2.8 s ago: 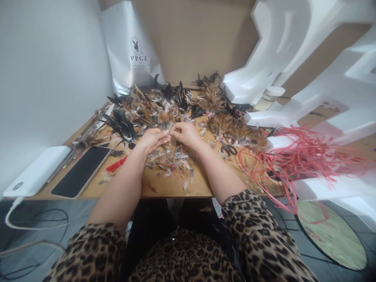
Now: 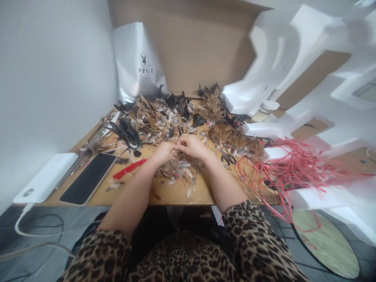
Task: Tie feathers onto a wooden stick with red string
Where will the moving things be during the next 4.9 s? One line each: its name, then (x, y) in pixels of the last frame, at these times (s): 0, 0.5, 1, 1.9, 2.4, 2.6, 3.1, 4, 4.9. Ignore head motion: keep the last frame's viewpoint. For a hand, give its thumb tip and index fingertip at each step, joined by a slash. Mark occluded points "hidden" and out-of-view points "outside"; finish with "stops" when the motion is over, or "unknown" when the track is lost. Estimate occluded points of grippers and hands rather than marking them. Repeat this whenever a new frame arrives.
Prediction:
brown feather bunch: (176, 147) (173, 147) (180, 146) (180, 145) (179, 138) (181, 134) (182, 135) (180, 136) (178, 144)
left hand: (177, 152)/(176, 157) (174, 139)/(173, 142) (181, 155)/(179, 160) (183, 156)/(178, 162) (177, 146)/(174, 146) (178, 147)/(177, 147) (177, 144)/(175, 145) (177, 141)/(178, 143) (182, 153)/(178, 150)
right hand: (176, 147)/(178, 149) (176, 140)/(177, 145) (180, 145)/(181, 148) (180, 149)/(181, 150) (176, 139)/(179, 141) (177, 139)/(180, 143) (180, 139)/(183, 142) (177, 144)/(186, 146) (175, 145)/(180, 150)

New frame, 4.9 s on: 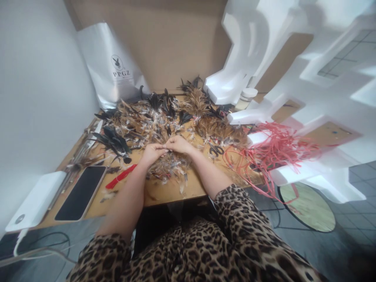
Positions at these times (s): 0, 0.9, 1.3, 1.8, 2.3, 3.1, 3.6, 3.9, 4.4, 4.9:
left hand: (171, 153)/(167, 150) (168, 149)/(164, 147) (168, 149)/(165, 148) (168, 149)/(164, 148) (165, 148)/(162, 147) (168, 150)/(165, 146) (162, 147)/(164, 144) stops
right hand: (163, 146)/(168, 150) (169, 145)/(169, 147) (169, 144)/(169, 146) (169, 145)/(168, 145) (168, 149)/(167, 150) (166, 147)/(165, 148) (166, 147)/(164, 148) (166, 147)/(165, 148) (169, 145)/(168, 145) (172, 144)/(171, 144)

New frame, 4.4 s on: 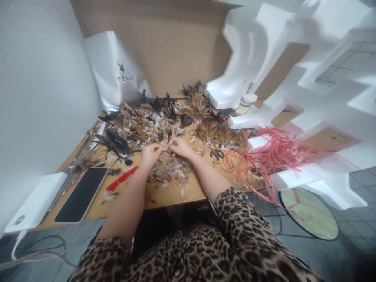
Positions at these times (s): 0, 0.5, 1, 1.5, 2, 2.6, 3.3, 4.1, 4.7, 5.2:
left hand: (162, 148)/(164, 148) (162, 150)/(163, 151) (170, 149)/(165, 147) (157, 142)/(157, 143) (166, 145)/(164, 144) (167, 149)/(166, 148) (166, 146)/(163, 146) (164, 144)/(161, 144) stops
right hand: (170, 148)/(169, 147) (173, 147)/(172, 147) (171, 146)/(171, 145) (168, 138)/(169, 136) (165, 141)/(170, 145) (165, 144)/(169, 145) (166, 145)/(169, 147) (166, 143)/(167, 146) stops

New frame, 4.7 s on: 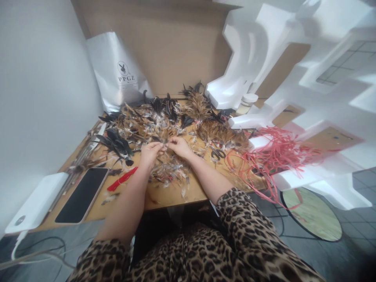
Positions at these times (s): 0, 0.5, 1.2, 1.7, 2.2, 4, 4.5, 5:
brown feather bunch: (164, 139) (164, 139) (165, 139) (201, 129) (214, 141) stops
long black feather bunch: (117, 145) (117, 145) (117, 145) (117, 145) (117, 145) (117, 145) (111, 142) (131, 123)
right hand: (166, 145)/(168, 146) (164, 143)/(168, 144) (163, 144)/(166, 146) (203, 133)/(206, 136) (217, 141)/(217, 144) (140, 148)/(139, 150) (122, 154)/(123, 150) (140, 134)/(143, 138)

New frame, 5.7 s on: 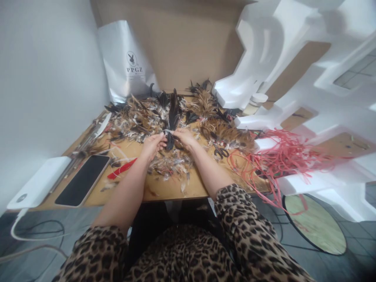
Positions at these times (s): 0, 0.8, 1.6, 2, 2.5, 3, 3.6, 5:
long black feather bunch: (172, 119) (170, 123) (171, 126) (168, 127) (167, 128) (167, 128) (167, 128) (116, 132)
thin wooden stick: hidden hidden hidden hidden hidden (45, 65) (145, 95) (116, 117)
left hand: (165, 133)/(165, 137) (153, 130)/(154, 132) (114, 132)/(109, 134) (84, 147)/(76, 144) (87, 148)/(76, 143) (87, 95)/(82, 94) (155, 129)/(151, 128) (152, 133)/(149, 132)
right hand: (169, 131)/(176, 136) (169, 135)/(175, 139) (172, 139)/(177, 142) (172, 141)/(175, 144) (171, 142)/(173, 144) (171, 142)/(173, 144) (170, 141)/(174, 144) (171, 139)/(169, 143)

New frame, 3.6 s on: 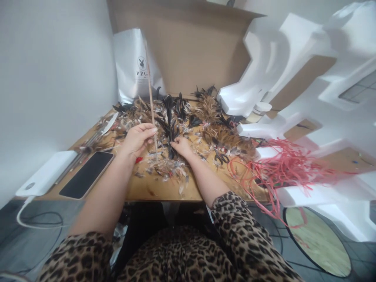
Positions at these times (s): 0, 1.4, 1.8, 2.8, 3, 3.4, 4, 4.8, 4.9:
long black feather bunch: (169, 130) (123, 131) stops
thin wooden stick: (151, 98) (123, 117) (119, 120) (140, 129) (142, 132) (146, 137) (151, 142) (167, 186) (167, 185)
left hand: (158, 131)/(155, 129) (155, 134)/(152, 133) (159, 135)/(157, 132) (147, 130)/(148, 128) (150, 133)/(151, 129) (155, 137)/(157, 133) (155, 144)/(156, 139) (186, 147)/(185, 150) (184, 144)/(184, 146)
right hand: (171, 143)/(175, 146) (172, 141)/(171, 145) (178, 141)/(179, 142) (194, 132)/(197, 131) (196, 131)/(198, 131) (197, 130)/(199, 130) (198, 130)/(199, 127) (184, 138)/(182, 135) (185, 136)/(184, 135)

